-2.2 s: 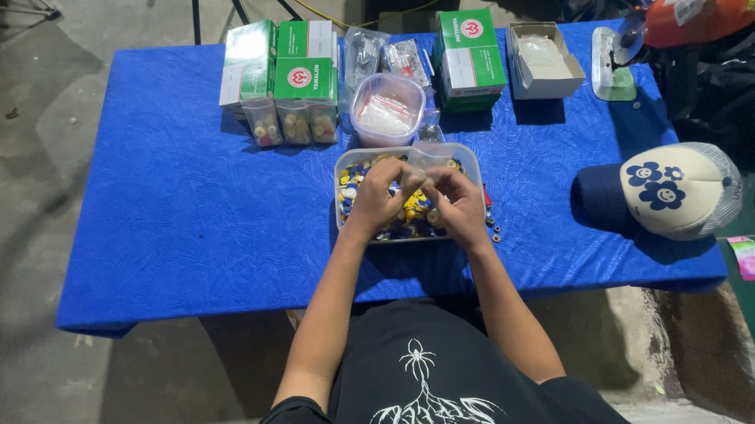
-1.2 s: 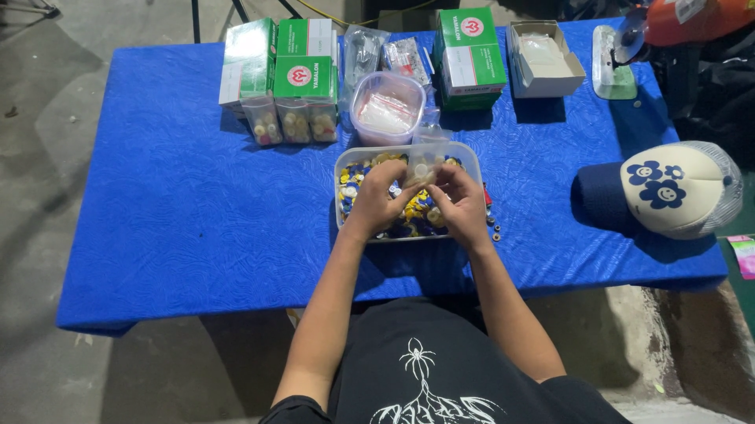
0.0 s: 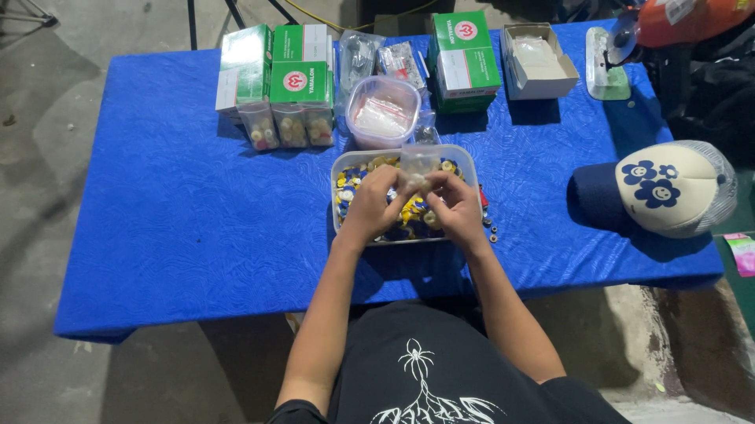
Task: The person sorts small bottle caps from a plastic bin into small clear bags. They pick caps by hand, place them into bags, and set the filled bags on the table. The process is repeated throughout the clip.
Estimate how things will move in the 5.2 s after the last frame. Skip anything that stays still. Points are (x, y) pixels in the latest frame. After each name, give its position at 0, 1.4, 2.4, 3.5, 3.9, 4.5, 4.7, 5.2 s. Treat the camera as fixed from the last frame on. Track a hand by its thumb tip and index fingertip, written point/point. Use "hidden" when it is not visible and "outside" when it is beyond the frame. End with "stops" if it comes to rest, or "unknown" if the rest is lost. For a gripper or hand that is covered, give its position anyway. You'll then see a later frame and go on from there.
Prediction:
small clear zip bag with white caps: (418, 172) (367, 185) (369, 196) (378, 202) stops
left hand: (416, 188)/(404, 191) (378, 196)/(364, 190) (385, 202)/(379, 169) (402, 216)/(383, 190) stops
right hand: (423, 190)/(422, 179) (426, 184)/(419, 180) (405, 206)/(390, 198) (410, 186)/(400, 173) (406, 188)/(393, 178) (404, 196)/(384, 182) (410, 201)/(383, 189) (396, 191)/(378, 164)

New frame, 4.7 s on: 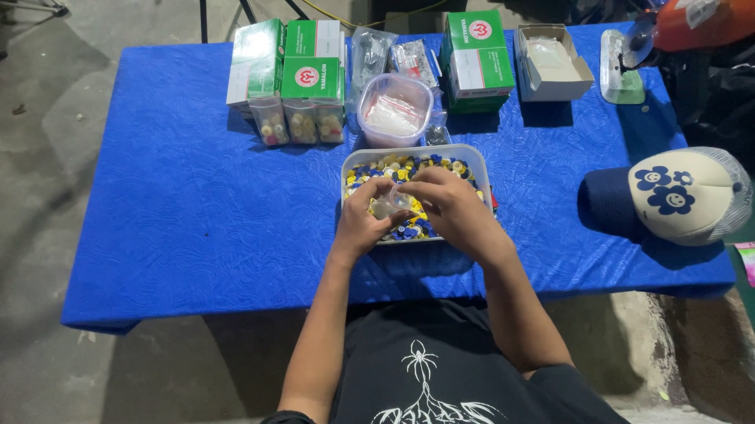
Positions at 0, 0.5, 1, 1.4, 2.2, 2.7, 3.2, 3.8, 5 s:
small clear zip bag with white caps: (392, 201) (391, 199) (402, 197) (416, 195) (421, 210) (415, 222) (411, 220) (409, 219) (412, 211)
left hand: (417, 216)/(397, 190) (416, 212)/(392, 191) (428, 201)/(399, 177) (424, 211)/(403, 209) (412, 214)/(407, 209) (411, 216)/(407, 211) (414, 218)/(410, 205) (417, 230)/(408, 206) (417, 219)/(410, 215)
right hand: (423, 201)/(397, 187) (409, 189)/(393, 162) (404, 224)/(411, 224) (411, 209)/(420, 212) (422, 213)/(410, 200) (415, 217)/(409, 205) (414, 218)/(413, 202) (412, 215)/(414, 204) (416, 217)/(419, 216)

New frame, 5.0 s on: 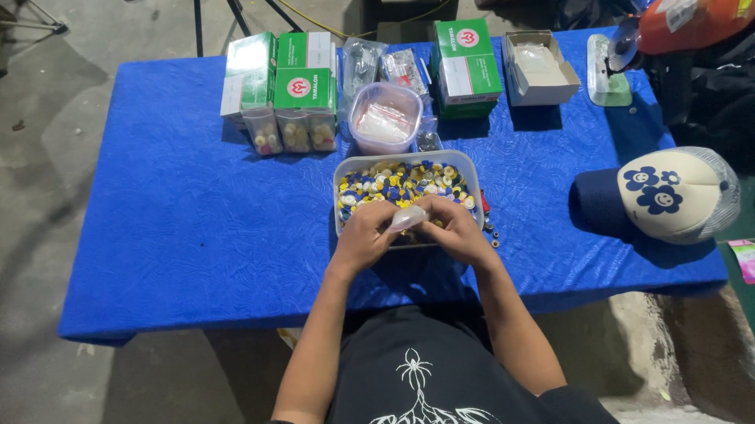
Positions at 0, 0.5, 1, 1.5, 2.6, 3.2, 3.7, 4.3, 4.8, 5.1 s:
small clear zip bag with white caps: (407, 218) (410, 211) (406, 208) (389, 192) (382, 191) (386, 191) (397, 203) stops
left hand: (412, 225)/(406, 221) (400, 214)/(398, 215) (410, 223)/(395, 219) (390, 208)/(389, 208) (381, 197)/(377, 172) (398, 197)/(382, 173) (420, 212)/(392, 175) (420, 212)/(405, 183) (411, 203)/(393, 180) (414, 207)/(395, 184)
right hand: (411, 224)/(413, 222) (411, 219)/(407, 221) (408, 226)/(408, 219) (436, 215)/(437, 205) (433, 216)/(431, 213) (431, 222)/(425, 209) (441, 200)/(439, 191) (414, 192)/(416, 185) (424, 206)/(423, 203) (426, 211)/(426, 208)

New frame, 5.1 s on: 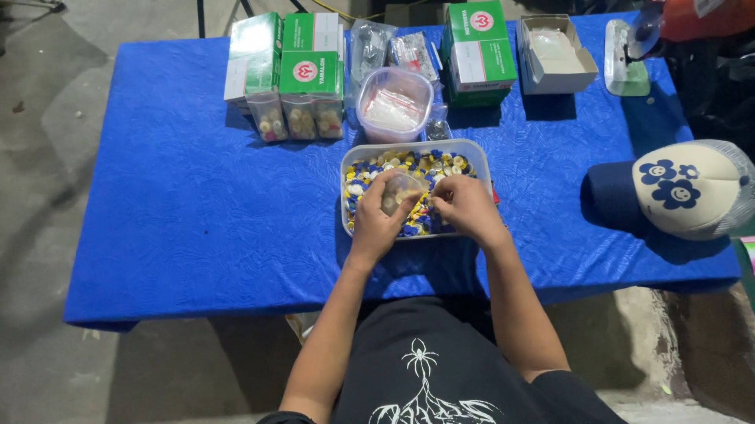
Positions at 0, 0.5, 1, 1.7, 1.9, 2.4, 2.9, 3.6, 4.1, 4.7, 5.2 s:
small clear zip bag with white caps: (402, 192) (405, 194) (404, 194) (398, 184) (401, 186) (408, 186) (421, 181) (427, 194) (419, 193) (412, 204) (418, 203)
left hand: (420, 196)/(400, 173) (427, 200)/(406, 174) (424, 200)/(404, 174) (408, 189)/(398, 170) (409, 199)/(398, 164) (417, 198)/(403, 166) (425, 208)/(419, 186) (426, 208)/(419, 203) (422, 205)/(413, 209) (416, 206)/(414, 196) (427, 210)/(412, 184)
right hand: (431, 201)/(432, 198) (420, 174)/(419, 166) (440, 198)/(443, 193) (427, 168)/(429, 164) (414, 193)/(417, 180) (416, 211)/(418, 182) (426, 202)/(429, 179) (421, 207)/(423, 201) (422, 199)/(421, 203) (418, 212)/(418, 200) (429, 200)/(424, 204)

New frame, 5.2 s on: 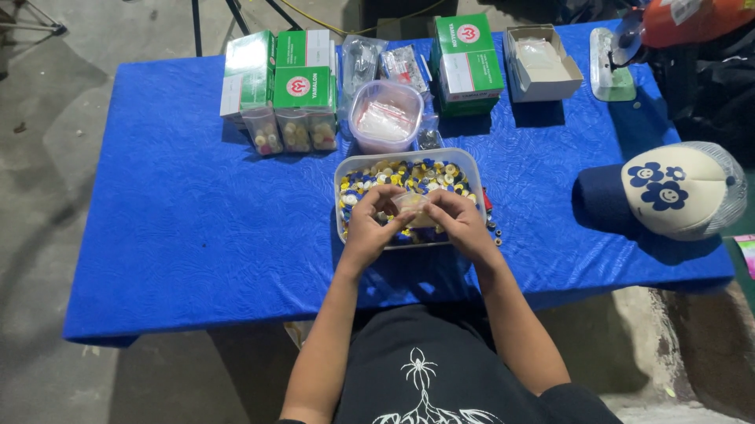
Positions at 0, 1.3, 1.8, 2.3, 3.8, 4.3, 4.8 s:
small clear zip bag with white caps: (412, 208) (413, 216) (413, 218) (414, 217) (407, 215) (405, 198) (270, 137)
left hand: (421, 215)/(406, 190) (415, 209)/(410, 210) (413, 212)/(408, 213) (416, 215)/(413, 208) (409, 211)/(412, 209) (403, 200)/(403, 194) (269, 139)/(264, 135)
right hand: (423, 205)/(418, 209) (416, 214)/(412, 209) (414, 218)/(408, 211) (425, 202)/(419, 204) (420, 203)/(424, 213) (445, 184)/(451, 164) (430, 193)/(432, 179)

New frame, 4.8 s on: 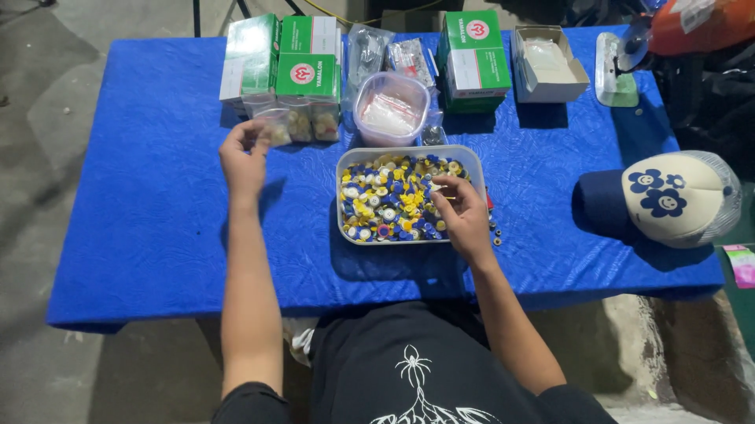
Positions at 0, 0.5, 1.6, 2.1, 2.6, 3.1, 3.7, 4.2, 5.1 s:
empty small clear zip bag: hidden hidden hidden (393, 112) (389, 164) (408, 202) (410, 201) (409, 202) (416, 208)
left hand: (269, 129)/(264, 125) (257, 123)/(256, 121) (271, 123)/(265, 139) (417, 151)/(413, 113) (397, 175)/(402, 156) (398, 182)/(382, 157) (395, 185)/(384, 169) (390, 184)/(385, 173) (427, 233)/(412, 223)
right hand: (433, 192)/(435, 179) (429, 197)/(430, 185) (430, 197)/(430, 187) (428, 198)/(427, 186) (425, 205)/(436, 171) (421, 205)/(426, 183) (435, 200)/(433, 183) (435, 202)/(431, 184) (417, 209)/(427, 193)

